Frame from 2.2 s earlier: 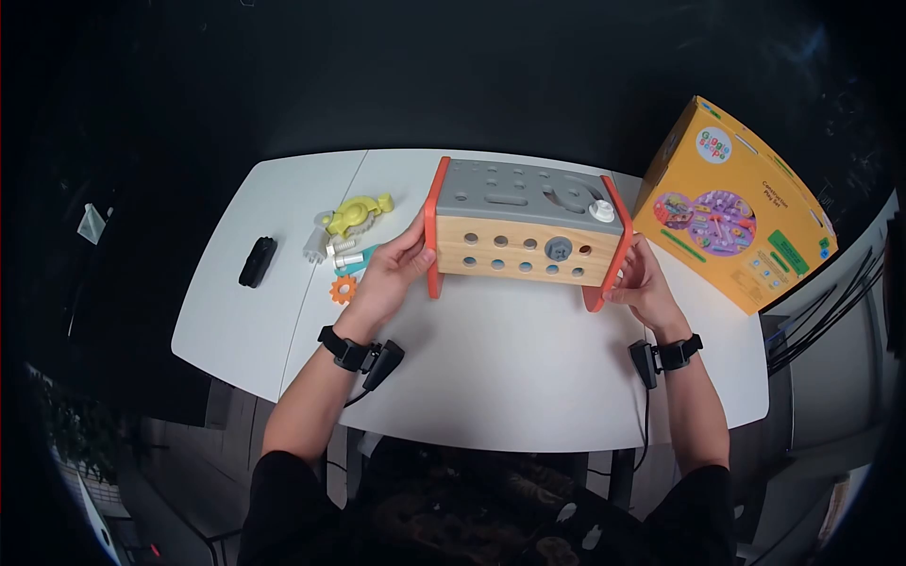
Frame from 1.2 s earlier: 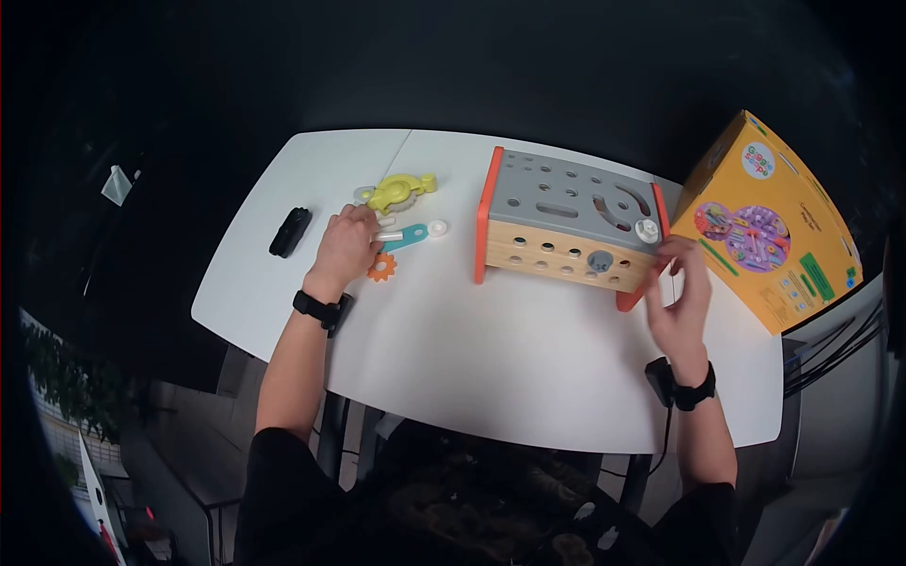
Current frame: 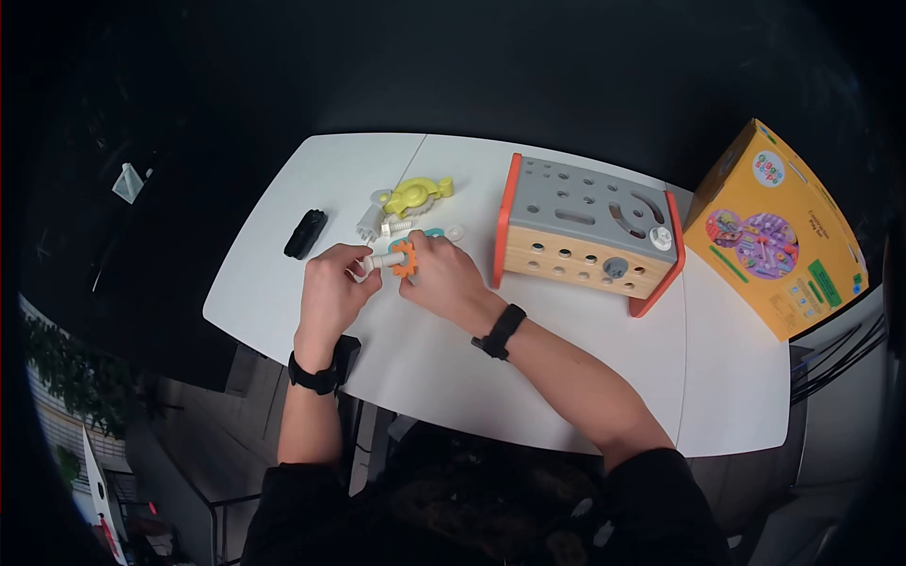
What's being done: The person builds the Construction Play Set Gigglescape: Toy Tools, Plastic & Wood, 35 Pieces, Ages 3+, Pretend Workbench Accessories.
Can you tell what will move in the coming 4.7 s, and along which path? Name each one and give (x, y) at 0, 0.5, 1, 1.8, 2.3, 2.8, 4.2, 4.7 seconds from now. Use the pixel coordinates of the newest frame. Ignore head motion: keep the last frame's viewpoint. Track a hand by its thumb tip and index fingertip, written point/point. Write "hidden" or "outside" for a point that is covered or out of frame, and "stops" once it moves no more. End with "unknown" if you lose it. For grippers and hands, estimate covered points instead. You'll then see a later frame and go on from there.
wooden toy workbench: (587, 232) (587, 232) (587, 232) (596, 229) (595, 230) (593, 229) (571, 230) (566, 237)
white toy bolt: (382, 260) (432, 263) (504, 297) (566, 279) (569, 268) (571, 266) (559, 275) (559, 275)
orange toy gear: (405, 259) (447, 253) (503, 294) (568, 276) (574, 266) (579, 263) (559, 263) (559, 263)
yellow toy circular saw: (411, 197) (411, 197) (411, 197) (411, 197) (411, 197) (411, 197) (413, 153) (497, 137)
left hand: (373, 268)/(366, 248) (434, 282)/(421, 253) (506, 316)/(492, 282) (566, 299)/(590, 218) (562, 280)/(587, 220) (561, 264)/(588, 221) (376, 173)/(371, 150) (485, 140)/(476, 98)
right hand: (411, 278)/(417, 247) (453, 270)/(450, 236) (504, 310)/(509, 280) (568, 292)/(573, 269) (565, 273)/(573, 255) (578, 282)/(582, 254) (659, 218)/(646, 211) (654, 219)/(639, 213)

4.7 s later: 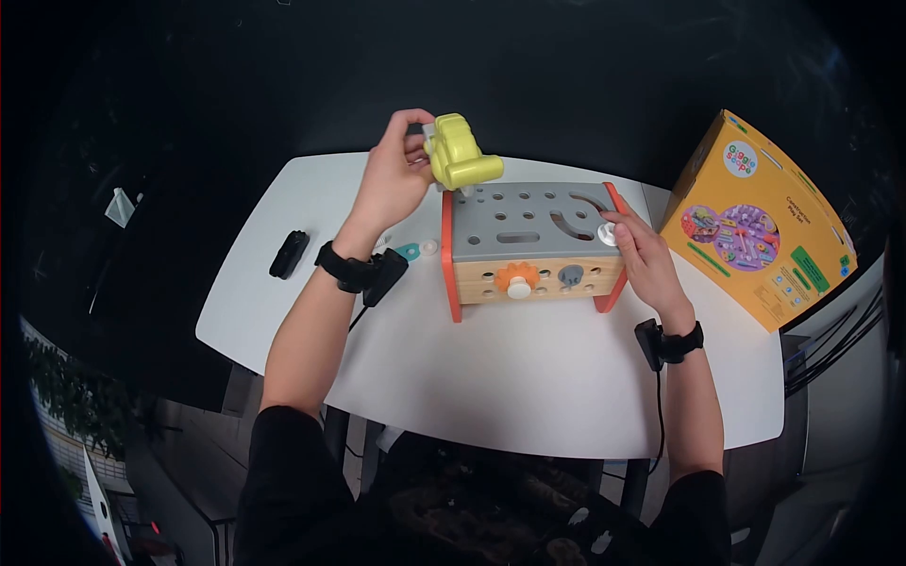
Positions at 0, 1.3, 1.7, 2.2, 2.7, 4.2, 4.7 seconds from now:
wooden toy workbench: (535, 245) (544, 250) (546, 253) (547, 254) (547, 253) (550, 267) (554, 267)
white toy bolt: (518, 289) (538, 297) (558, 298) (562, 297) (562, 297) (530, 208) (531, 208)
orange toy gear: (517, 277) (534, 288) (552, 290) (557, 290) (557, 290) (528, 220) (529, 220)
yellow toy circular saw: (456, 153) (490, 178) (522, 182) (528, 180) (528, 180) (483, 176) (485, 181)
white toy bolt: (373, 246) (373, 246) (365, 244) (425, 245) (449, 240) (474, 268) (472, 271)
left hand: (443, 157)/(432, 117) (386, 216)/(385, 205) (361, 252)/(364, 240) (419, 255)/(428, 238) (453, 250)/(454, 224) (449, 221)/(471, 234) (432, 242)/(434, 232)
right hand: (616, 221)/(604, 216) (634, 214)/(611, 212) (641, 209)/(615, 207) (643, 209)/(618, 206) (643, 211)/(620, 200) (629, 214)/(624, 237) (668, 206)/(656, 209)

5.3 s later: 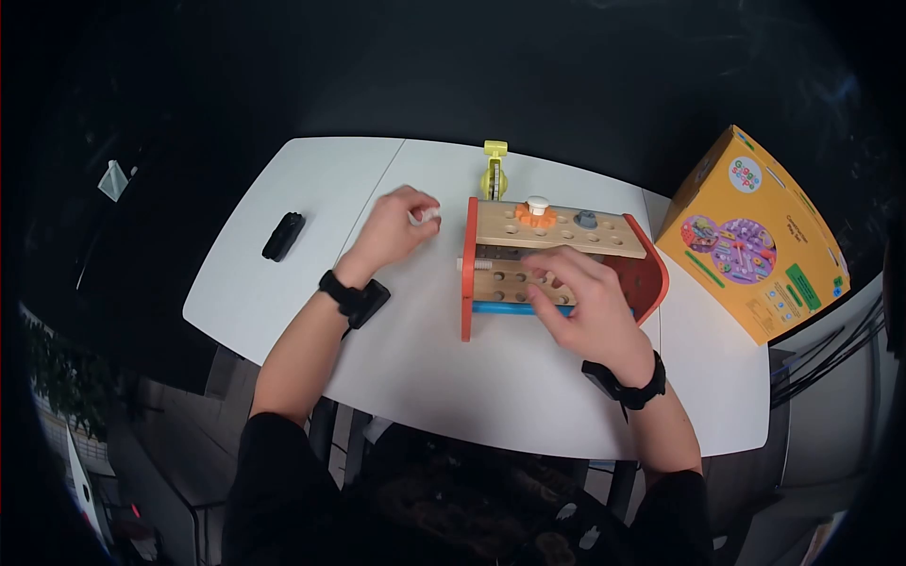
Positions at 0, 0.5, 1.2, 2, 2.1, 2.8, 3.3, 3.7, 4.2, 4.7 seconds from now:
white toy nut: (425, 215) (493, 256) (508, 272) (494, 266) stops
left hand: (428, 222)/(435, 207) (484, 273)/(498, 243) (447, 259)/(455, 252) (457, 255)/(460, 260) stops
right hand: (535, 286)/(531, 261) (502, 254)/(494, 232) (517, 276)/(514, 266) (505, 271)/(501, 262) (504, 270)/(501, 263) (498, 269)/(499, 262) (501, 269)/(496, 258) (502, 272)/(496, 259) (500, 269)/(498, 260) (506, 273)/(501, 265)

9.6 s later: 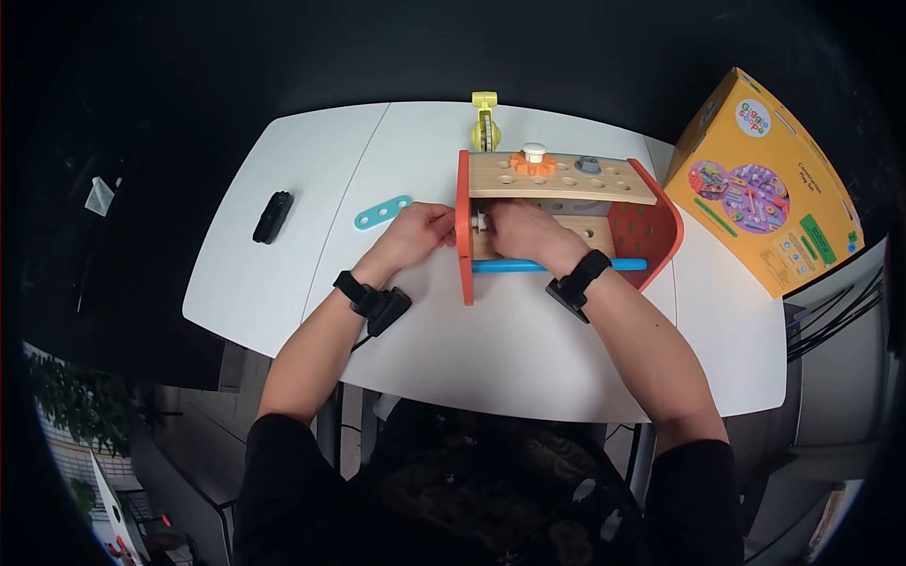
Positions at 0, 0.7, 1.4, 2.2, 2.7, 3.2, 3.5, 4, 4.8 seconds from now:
left hand: (454, 213)/(462, 223) (455, 212)/(463, 222) (455, 213)/(465, 222) (455, 212)/(461, 222) (455, 212)/(462, 223) (455, 213)/(462, 223) (455, 213)/(462, 223) (455, 213)/(462, 222) (455, 152)/(466, 184)
right hand: (498, 230)/(495, 222) (502, 229)/(492, 218) (501, 225)/(493, 216) (495, 229)/(489, 216) (498, 227)/(490, 218) (491, 225)/(490, 219) (491, 222)/(482, 207) (489, 223)/(487, 212) (676, 164)/(672, 179)

